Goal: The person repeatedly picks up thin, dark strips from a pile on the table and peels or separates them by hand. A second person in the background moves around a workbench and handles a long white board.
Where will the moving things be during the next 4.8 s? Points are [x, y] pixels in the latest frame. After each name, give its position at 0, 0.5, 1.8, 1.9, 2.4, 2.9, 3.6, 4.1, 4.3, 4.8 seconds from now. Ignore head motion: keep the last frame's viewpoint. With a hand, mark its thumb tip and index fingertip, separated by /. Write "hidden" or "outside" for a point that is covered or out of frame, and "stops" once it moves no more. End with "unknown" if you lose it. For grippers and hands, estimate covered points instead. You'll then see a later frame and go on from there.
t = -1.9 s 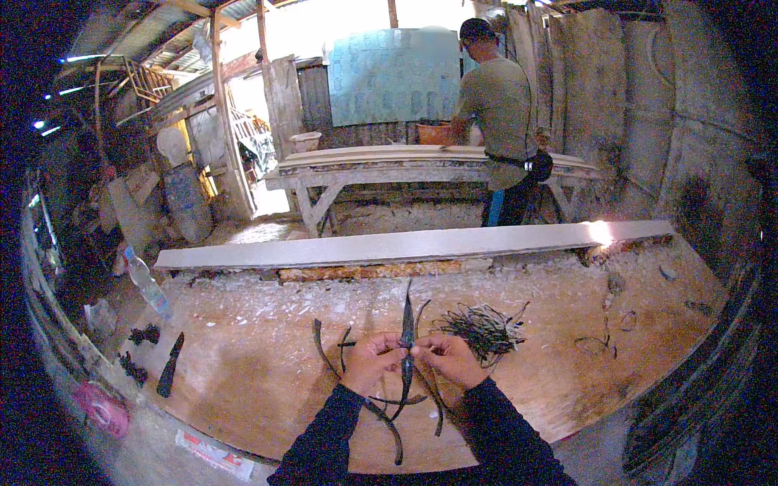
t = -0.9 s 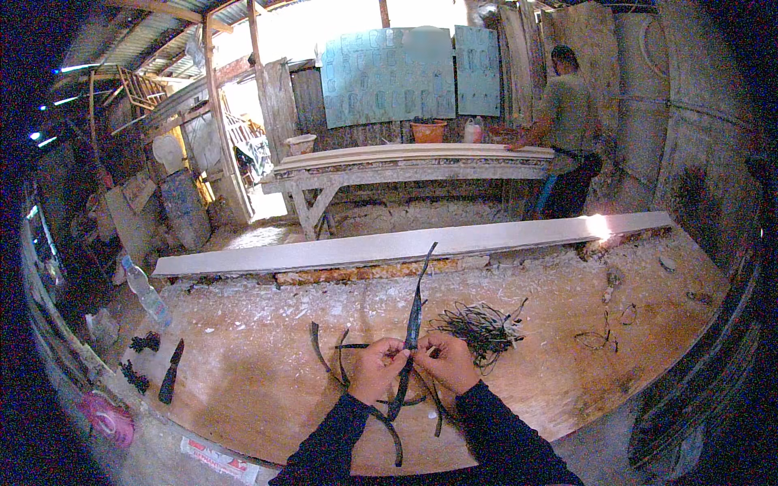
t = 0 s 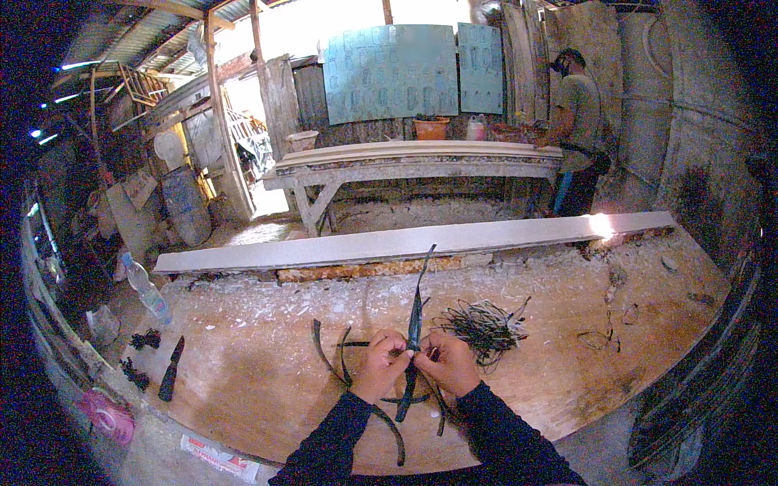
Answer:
dark tapered rubber strip: [413, 340] [413, 340] [237, 341] [239, 322] [402, 351] [393, 338] [415, 331] [420, 331] [423, 333] [394, 298]
thin dark rubber strip: hidden hidden [434, 354] [433, 356] [423, 374] stops
left hand: [410, 355]/[403, 352] [409, 357]/[404, 353] [226, 323]/[228, 316] [237, 319]/[241, 313] [388, 362]/[384, 361] [373, 349]/[370, 353] [359, 343]/[364, 346] [354, 356]/[354, 361] [355, 359]/[359, 360] [378, 337]/[382, 339]
right hand: [417, 357]/[425, 357] [413, 360]/[422, 358] [435, 366]/[445, 361] [429, 368]/[437, 360] [437, 328]/[459, 292] [460, 314]/[454, 308] [485, 301]/[475, 298] [497, 297]/[502, 307] [511, 294]/[509, 299] [475, 308]/[476, 305]

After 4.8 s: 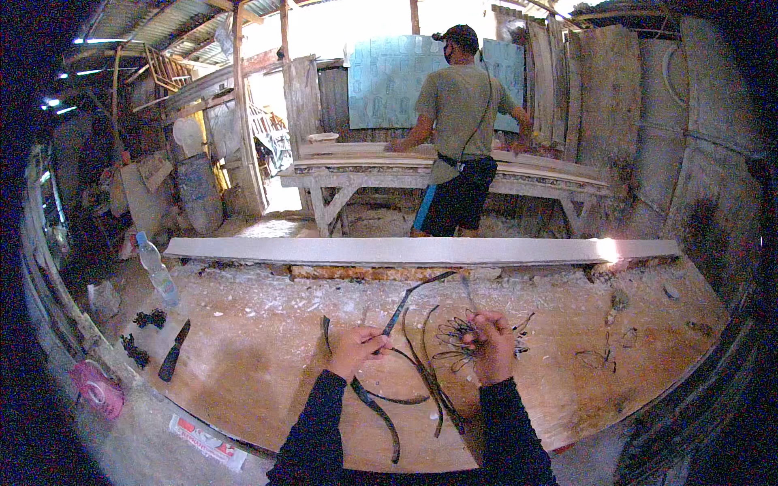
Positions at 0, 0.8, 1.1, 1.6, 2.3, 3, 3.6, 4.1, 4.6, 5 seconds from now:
dark tapered rubber strip: [404, 301] [375, 308] [377, 310] [383, 328] [373, 340] [391, 319] [377, 324] [373, 334] [386, 331] [376, 327]
left hand: [385, 338]/[388, 340] [399, 336]/[398, 335] [403, 343]/[402, 342] [402, 345]/[405, 333] [349, 324]/[347, 304] [392, 334]/[397, 338] [354, 314]/[346, 304] [354, 320]/[352, 318] [350, 327]/[355, 327] [342, 316]/[350, 313]
right hand: [481, 317]/[482, 315] [418, 360]/[418, 356] [415, 357]/[413, 353] [419, 354]/[421, 351] [416, 362]/[414, 365] [415, 355]/[417, 355] [415, 359]/[415, 358] [415, 366]/[413, 363] [432, 348]/[433, 344] [422, 355]/[426, 352]

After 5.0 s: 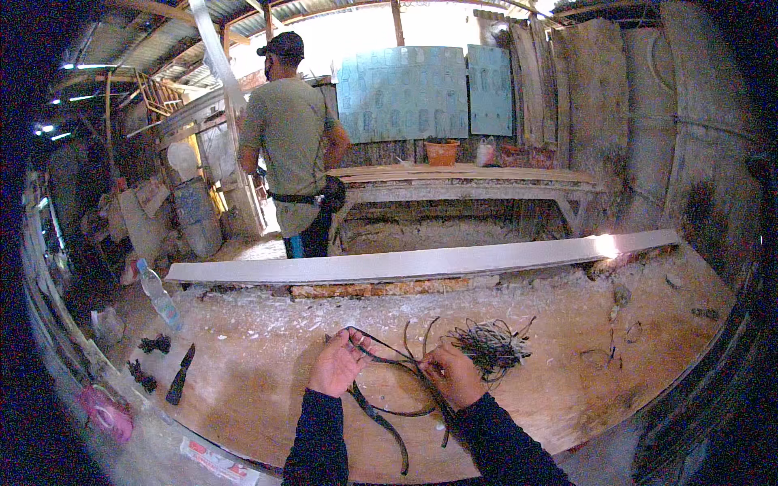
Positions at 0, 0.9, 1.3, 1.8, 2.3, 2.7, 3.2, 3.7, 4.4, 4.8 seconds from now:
dark tapered rubber strip: [378, 343] [380, 345] [403, 326] [399, 331] [398, 333] [397, 333] [401, 338] stops
left hand: [343, 334]/[351, 331] [346, 336]/[350, 326] [391, 351]/[394, 346] [410, 363]/[414, 360] [409, 360]/[415, 358] [408, 359]/[413, 357] stops

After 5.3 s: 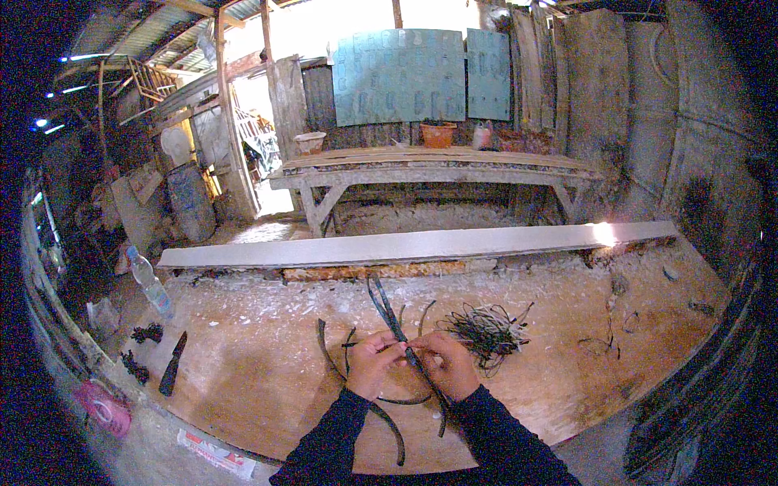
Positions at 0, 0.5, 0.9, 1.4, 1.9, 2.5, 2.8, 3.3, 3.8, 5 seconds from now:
dark tapered rubber strip: [395, 328] [379, 330] [381, 336] [380, 328] [408, 318] [421, 330] [411, 349] stops
left hand: [401, 344]/[405, 339] [400, 344]/[405, 341] [413, 350]/[417, 348] [401, 345]/[404, 343] [410, 353]/[397, 352] [408, 357]/[405, 352] [404, 353]/[405, 348] [408, 352]/[400, 345] [410, 357]/[406, 353] [409, 352]/[405, 337]

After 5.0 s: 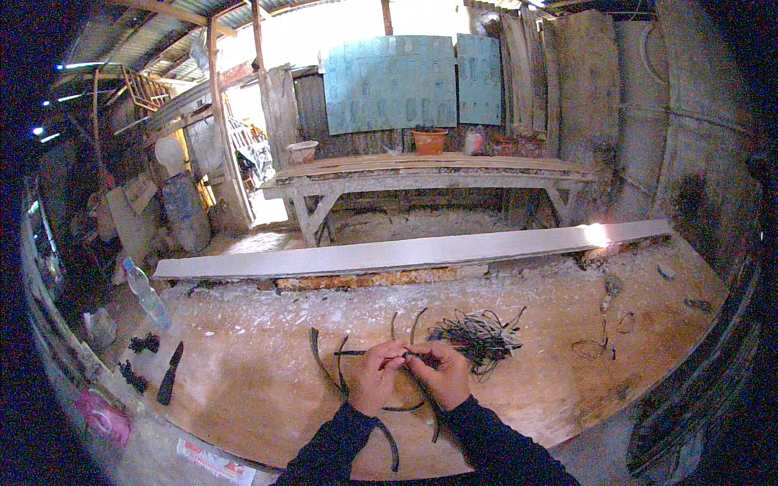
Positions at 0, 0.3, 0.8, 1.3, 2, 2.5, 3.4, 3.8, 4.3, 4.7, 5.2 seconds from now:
dark tapered rubber strip: [408, 355] [410, 355] [406, 357] [404, 356] [404, 354] [404, 356] [405, 356] [402, 366] [401, 381] [400, 364] [404, 360]
left hand: [400, 359]/[396, 344] [402, 360]/[397, 348] [401, 359]/[394, 350] [398, 355]/[398, 351] [403, 361]/[403, 348] [406, 364]/[406, 351] [403, 362]/[402, 353] [400, 365]/[402, 364] [396, 378]/[398, 380] [395, 358]/[395, 358] [398, 361]/[401, 357]
right hand: [410, 361]/[412, 351] [411, 361]/[416, 353] [407, 362]/[410, 358] [410, 359]/[405, 356] [411, 357]/[408, 354] [410, 358]/[406, 351] [410, 360]/[408, 352] [408, 368]/[409, 362] [408, 379]/[404, 378] [406, 368]/[404, 362] [405, 370]/[410, 365]

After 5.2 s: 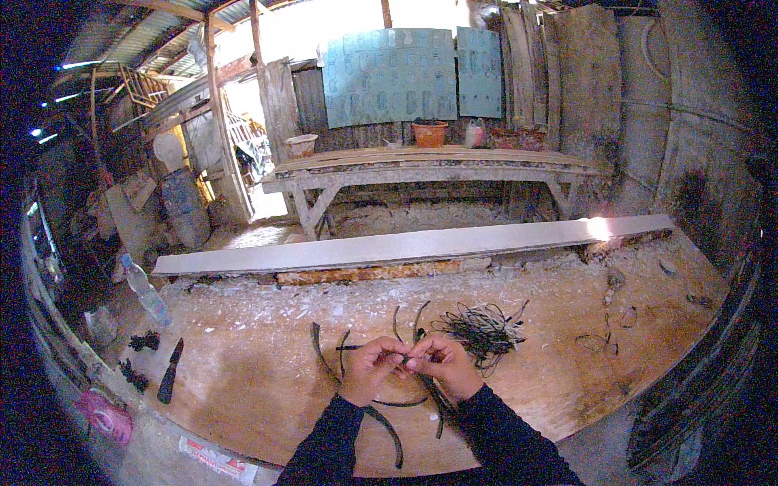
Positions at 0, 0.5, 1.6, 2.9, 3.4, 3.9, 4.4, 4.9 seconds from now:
dark tapered rubber strip: [407, 355] [403, 356] [395, 352] [417, 330] [410, 341] [398, 342] [403, 335] [427, 356]
left hand: [402, 355]/[404, 352] [395, 348]/[395, 349] [399, 355]/[401, 349] [405, 358]/[402, 349] [393, 347]/[392, 344] [378, 343]/[379, 335] [394, 348]/[383, 327] [419, 380]/[418, 350]
right hand: [409, 365]/[414, 359] [405, 362]/[405, 357] [405, 357]/[407, 348] [424, 339]/[420, 323] [424, 338]/[424, 335] [424, 346]/[414, 337] [417, 351]/[424, 329] [440, 328]/[439, 316]

